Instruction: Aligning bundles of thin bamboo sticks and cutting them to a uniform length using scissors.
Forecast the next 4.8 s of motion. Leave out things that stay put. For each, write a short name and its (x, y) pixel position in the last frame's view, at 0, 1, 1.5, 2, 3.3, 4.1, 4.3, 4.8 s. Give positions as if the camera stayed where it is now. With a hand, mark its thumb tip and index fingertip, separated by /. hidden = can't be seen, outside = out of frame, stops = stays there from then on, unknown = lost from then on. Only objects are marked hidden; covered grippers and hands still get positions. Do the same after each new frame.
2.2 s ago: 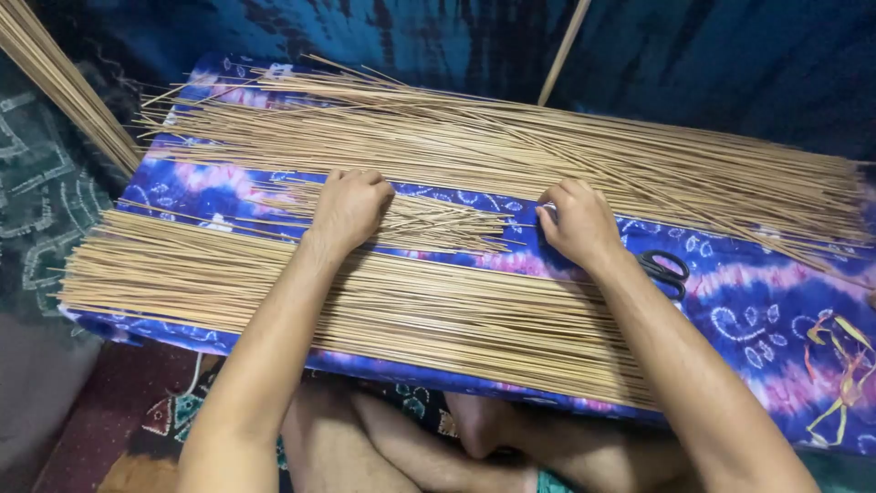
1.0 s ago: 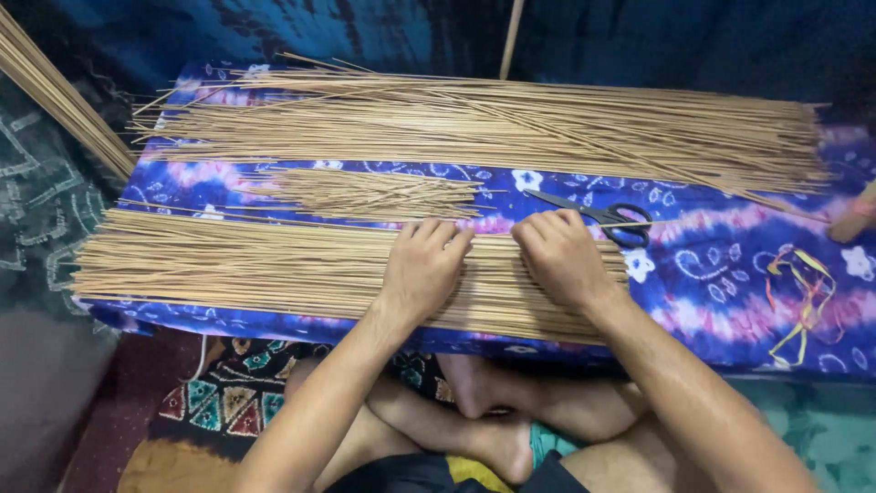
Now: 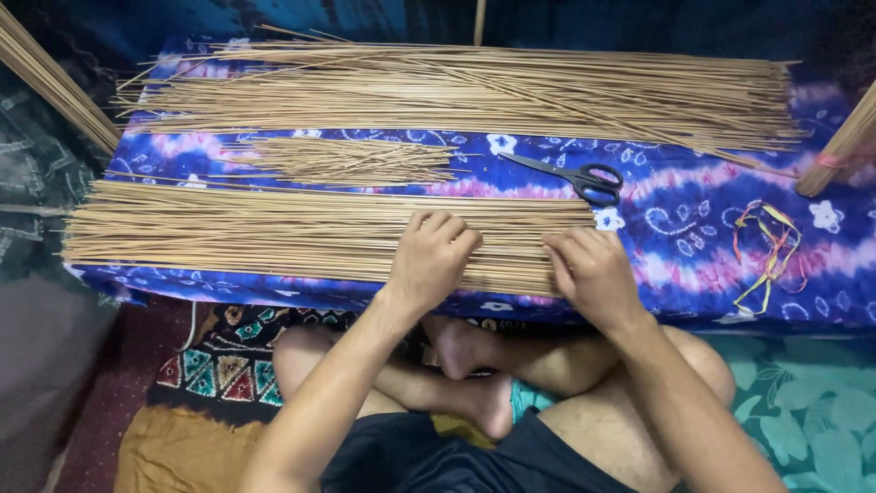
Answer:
thin bamboo stick: (294, 225) (319, 212) (328, 205) (332, 195) (338, 232) (345, 253) (342, 251) (335, 238)
left hand: (479, 239)/(472, 241) (479, 224)/(474, 223) (482, 219)/(481, 218) (476, 227)/(478, 216) (477, 228)/(485, 226) (492, 238)/(493, 250) (488, 237)/(489, 246) (504, 252)/(502, 259)
right hand: (551, 251)/(545, 242) (598, 241)/(589, 223) (602, 230)/(595, 222) (604, 228)/(603, 220) (625, 228)/(631, 216) (620, 236)/(639, 213) (619, 239)/(642, 211) (539, 263)/(529, 250)

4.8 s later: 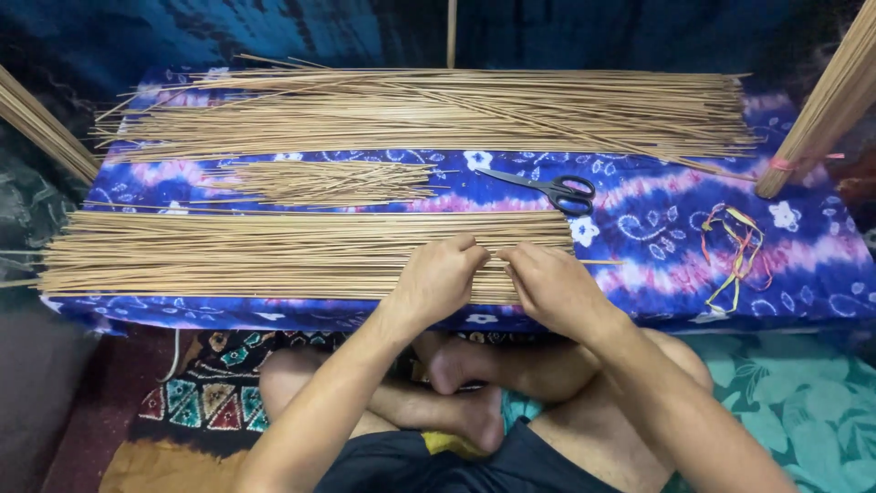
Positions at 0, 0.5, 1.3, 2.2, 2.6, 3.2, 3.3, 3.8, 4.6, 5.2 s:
black-handled scissors: (543, 188) (543, 188) (543, 188) (543, 188) (543, 188) (543, 188) (543, 188) (543, 188) (544, 181) (459, 212)
thin bamboo stick: (308, 256) (344, 253) (447, 257) (508, 267) (622, 318) (544, 328) (542, 338) (514, 330) (510, 329) (513, 340)
left hand: (475, 261)/(475, 268) (427, 249)/(421, 253) (431, 248)/(427, 253) (444, 259)/(441, 262) (429, 263)/(428, 265) (418, 226)/(420, 206) (417, 224)/(422, 205) (420, 225)/(428, 209) (428, 229)/(436, 216) (431, 235)/(443, 220)
right hand: (510, 270)/(501, 258) (551, 265)/(545, 258) (531, 270)/(528, 264) (520, 287)/(521, 281) (527, 290)/(522, 289) (504, 292)/(489, 297) (499, 296)/(486, 299) (536, 228)/(534, 218) (591, 199)/(588, 184) (469, 243)/(507, 225)

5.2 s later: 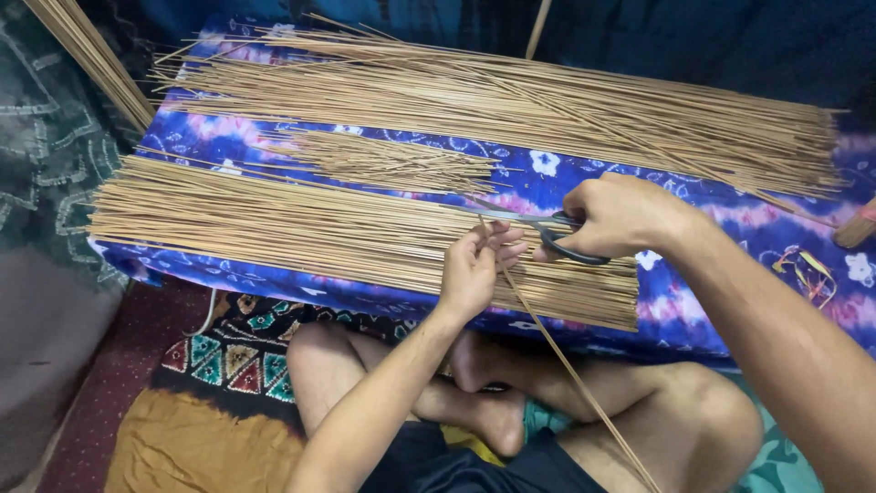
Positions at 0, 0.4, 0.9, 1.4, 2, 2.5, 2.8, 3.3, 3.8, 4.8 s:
black-handled scissors: (541, 223) (527, 224) (539, 224) (597, 206) (598, 194) stops
thin bamboo stick: (564, 362) (563, 364) (563, 370) (562, 369) (596, 334) (638, 291) (555, 264) (553, 257) (546, 272) (382, 202)
left hand: (492, 239)/(507, 225) (493, 243)/(510, 229) (498, 246)/(516, 232) (484, 244)/(496, 229) (470, 204)/(479, 187) (369, 190)/(369, 171) (487, 226)/(481, 186) (470, 239)/(471, 240) (541, 274)/(535, 271) (444, 220)/(441, 220)
right hand: (545, 257)/(585, 244) (547, 249)/(579, 238) (547, 248)/(579, 237) (627, 223)/(635, 213) (542, 250)/(525, 257) (573, 271)/(567, 283) (563, 269)/(561, 276) (607, 273)/(604, 277) (557, 283)/(557, 281) (659, 251)/(658, 242)

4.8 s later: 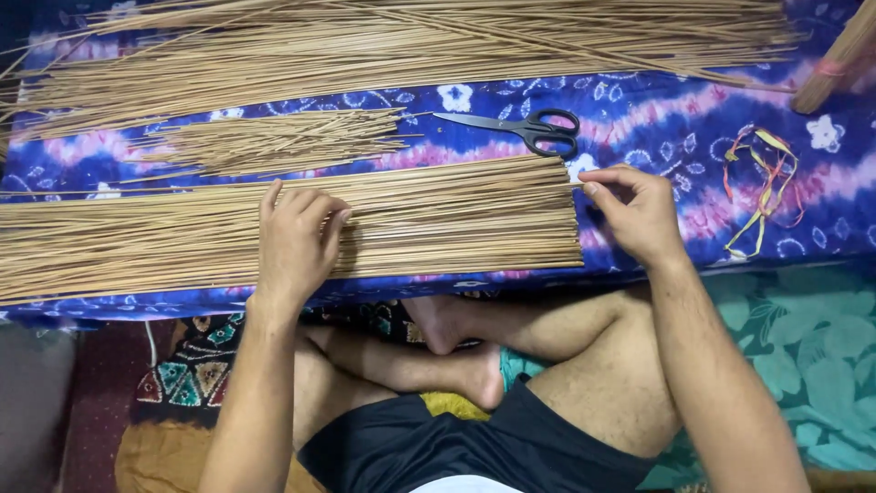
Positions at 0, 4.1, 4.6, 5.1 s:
thin bamboo stick: hidden (379, 92) (322, 146) (368, 176)
right hand: (586, 189)/(582, 180) (520, 73)/(513, 75) (472, 137)/(459, 134) (479, 177)/(473, 180)

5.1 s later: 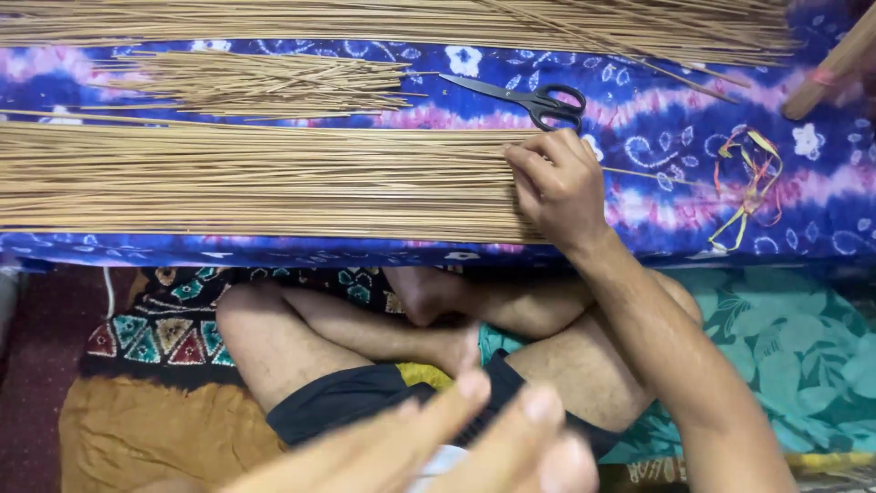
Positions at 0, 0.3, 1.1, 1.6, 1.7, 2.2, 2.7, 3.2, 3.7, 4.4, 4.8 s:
thin bamboo stick: (397, 138) (363, 167) (270, 172) (232, 137) (238, 131) (247, 143) (249, 135) (255, 142) (268, 180) (302, 175) (293, 193)
left hand: outside/(569, 352) (463, 209)/(466, 160) (437, 180)/(443, 180) (408, 134)/(407, 138) (413, 135)/(409, 138) (415, 158)/(412, 149) (411, 156)/(411, 148) (412, 153)/(423, 148) (439, 164)/(450, 166) (486, 175)/(485, 175) (479, 184)/(484, 180)
right hand: (512, 153)/(505, 156) (510, 180)/(505, 181) (522, 191)/(516, 188) (576, 157)/(571, 154) (577, 162)/(573, 158) (579, 159)/(574, 153) (574, 161)/(572, 155) (583, 165)/(587, 152) (598, 156)/(606, 141) (599, 175)/(610, 155) (600, 171)/(612, 152)

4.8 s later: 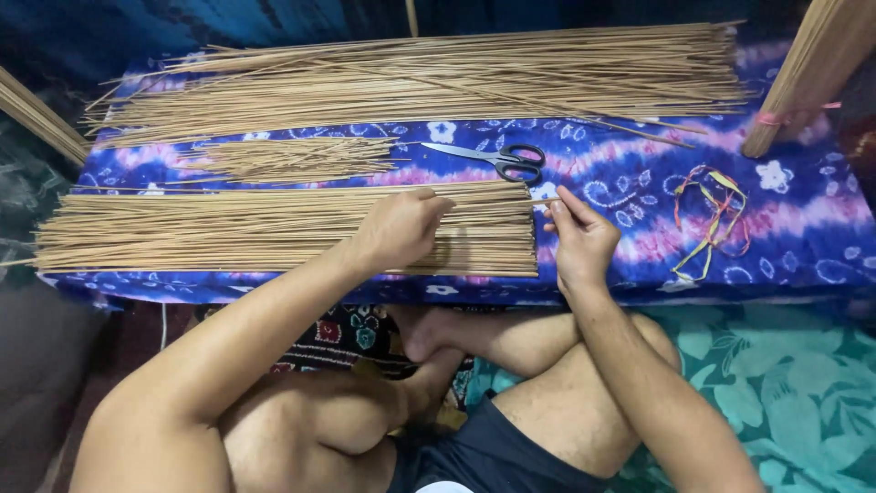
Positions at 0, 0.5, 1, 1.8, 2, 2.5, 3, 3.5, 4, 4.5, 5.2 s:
thin bamboo stick: (281, 227) (263, 178) (260, 181) (288, 182) (306, 186) (368, 190) (460, 206) (510, 221) (583, 257) (599, 286) (534, 307)
left hand: (437, 219)/(443, 217) (443, 198)/(453, 196) (444, 206)/(454, 202) (430, 213)/(437, 206) (433, 213)/(439, 209) (429, 204)/(431, 205) (430, 204)/(432, 207) (409, 198)/(407, 197) (429, 214)/(427, 211) (432, 208)/(429, 207) (396, 229)/(388, 219)
right hand: (554, 207)/(564, 190) (524, 207)/(530, 184) (534, 207)/(531, 177) (492, 222)/(492, 217) (484, 218)/(480, 212) (466, 215)/(464, 208) (499, 226)/(498, 219) (538, 231)/(529, 227) (497, 228)/(485, 220) (471, 227)/(467, 219) (461, 253)/(443, 250)

